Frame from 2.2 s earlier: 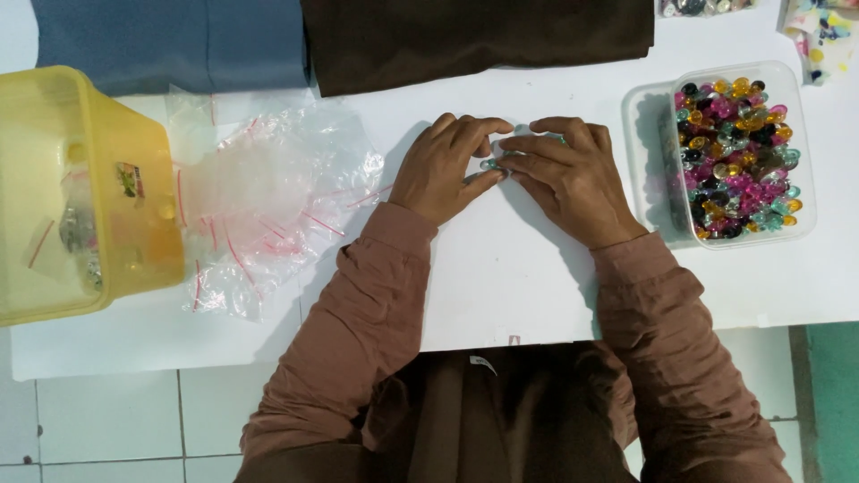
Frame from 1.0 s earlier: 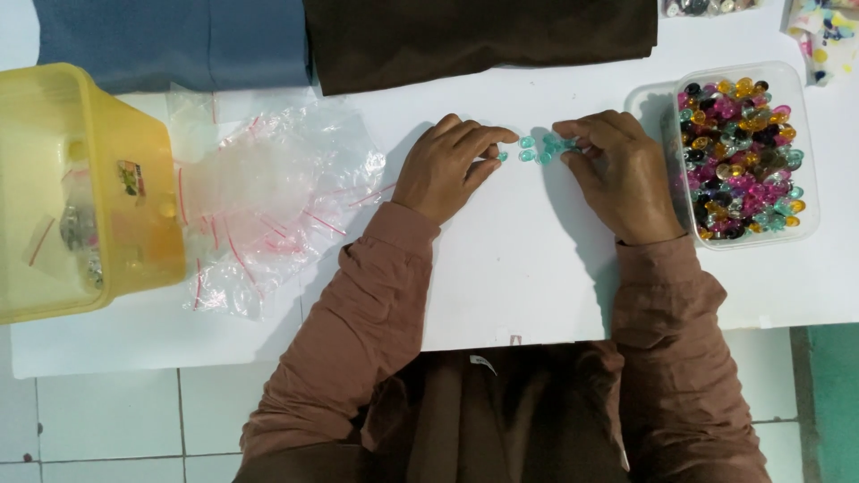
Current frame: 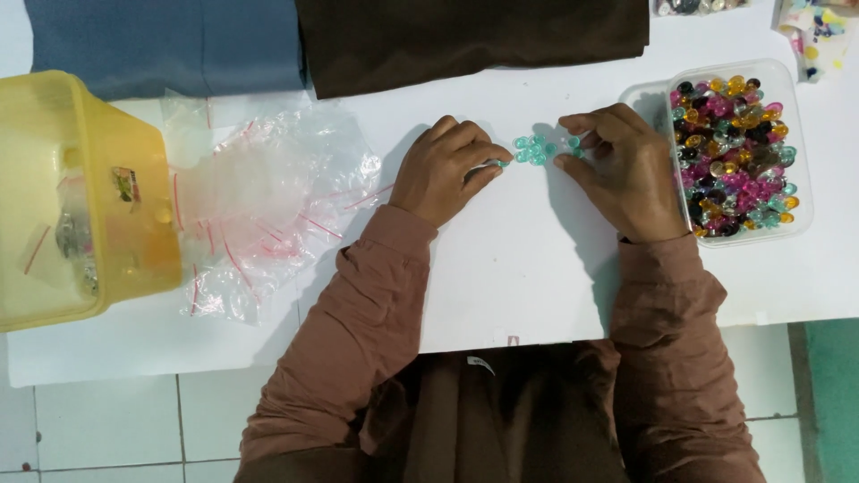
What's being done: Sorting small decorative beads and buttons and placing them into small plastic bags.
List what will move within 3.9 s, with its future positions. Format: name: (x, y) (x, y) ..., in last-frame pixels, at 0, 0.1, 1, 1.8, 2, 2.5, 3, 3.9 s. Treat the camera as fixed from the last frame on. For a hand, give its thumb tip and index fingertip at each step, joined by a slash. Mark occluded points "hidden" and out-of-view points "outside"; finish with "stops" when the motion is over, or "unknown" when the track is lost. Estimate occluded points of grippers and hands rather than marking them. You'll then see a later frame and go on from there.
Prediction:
left hand: (497, 168)/(502, 161) (497, 166)/(501, 160) (496, 166)/(500, 159) (496, 163)/(503, 157) (496, 163)/(502, 157) (497, 167)/(511, 152) (496, 168)/(515, 129) (495, 164)/(518, 119)
right hand: (563, 160)/(565, 129) (564, 166)/(567, 128) (544, 149)/(529, 137) (591, 130)/(568, 116) (593, 136)/(568, 121) (576, 137)/(551, 124) (564, 144)/(538, 129) (518, 170)/(509, 148)

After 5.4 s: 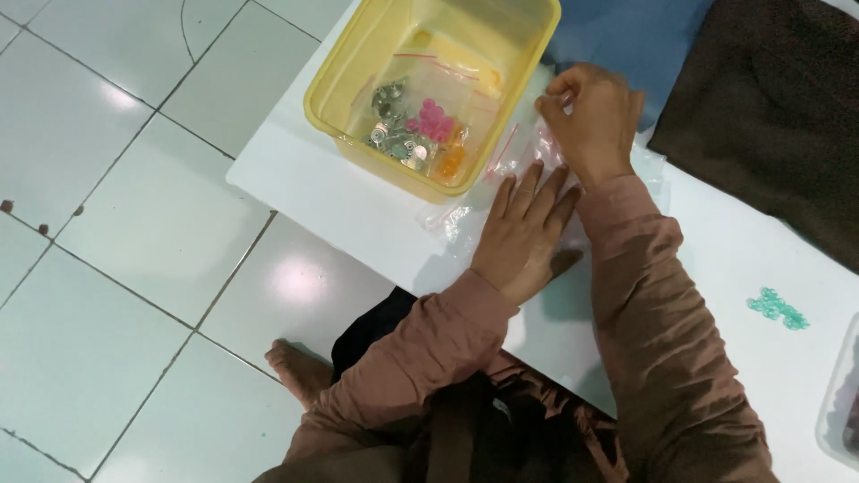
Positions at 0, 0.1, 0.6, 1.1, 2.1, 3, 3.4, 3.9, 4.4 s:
small clear zip bag: (548, 91) (559, 90) (740, 162) (755, 228) (777, 286) (765, 295) (762, 291) (752, 301) (755, 290)
left hand: (575, 246)/(573, 184) (575, 249)/(578, 185) (611, 262)/(614, 195) (752, 224)/(745, 220) (761, 291)/(753, 268) (771, 292)/(761, 278) (784, 279)/(780, 273) (775, 298)/(763, 284) (771, 304)/(748, 280)
right hand: (546, 102)/(550, 103) (558, 95)/(564, 90) (760, 195)/(806, 165) (772, 279)/(756, 275) (814, 285)/(856, 270) (803, 288)/(830, 272) (798, 284)/(825, 267) (793, 283)/(813, 278) (782, 282)/(792, 290)

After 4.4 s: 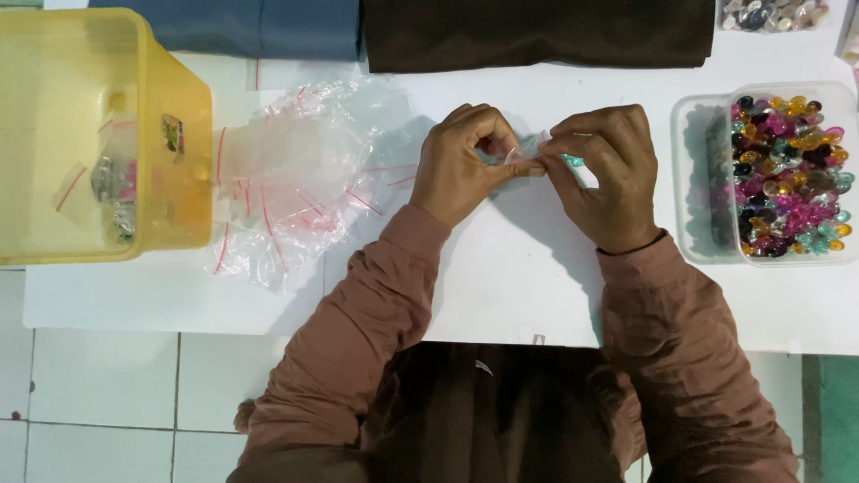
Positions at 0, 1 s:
left hand: (544, 168)/(512, 157) (528, 157)/(508, 164)

